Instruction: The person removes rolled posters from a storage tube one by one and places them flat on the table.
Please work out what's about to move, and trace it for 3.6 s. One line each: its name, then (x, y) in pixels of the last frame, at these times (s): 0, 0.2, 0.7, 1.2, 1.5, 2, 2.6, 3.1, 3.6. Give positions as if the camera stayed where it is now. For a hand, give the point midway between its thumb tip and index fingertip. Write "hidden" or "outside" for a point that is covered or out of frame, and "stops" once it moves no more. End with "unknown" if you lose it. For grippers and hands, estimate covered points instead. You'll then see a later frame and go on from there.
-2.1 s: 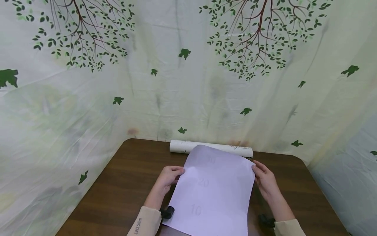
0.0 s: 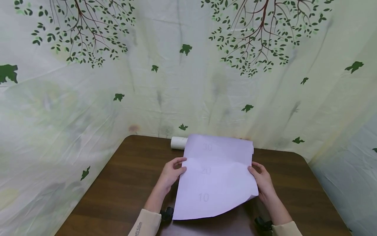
white poster sheet with faint numbers: (216, 176) (216, 176) (216, 166) (217, 162) (217, 161) (216, 171) (212, 181) (211, 184) hidden
left hand: (181, 164) (181, 163) (180, 160) (180, 157) (181, 157) (182, 160) (180, 173) (179, 178) unknown
right hand: (244, 164) (244, 162) (242, 162) (244, 162) (243, 162) (242, 166) (235, 175) (233, 178) unknown

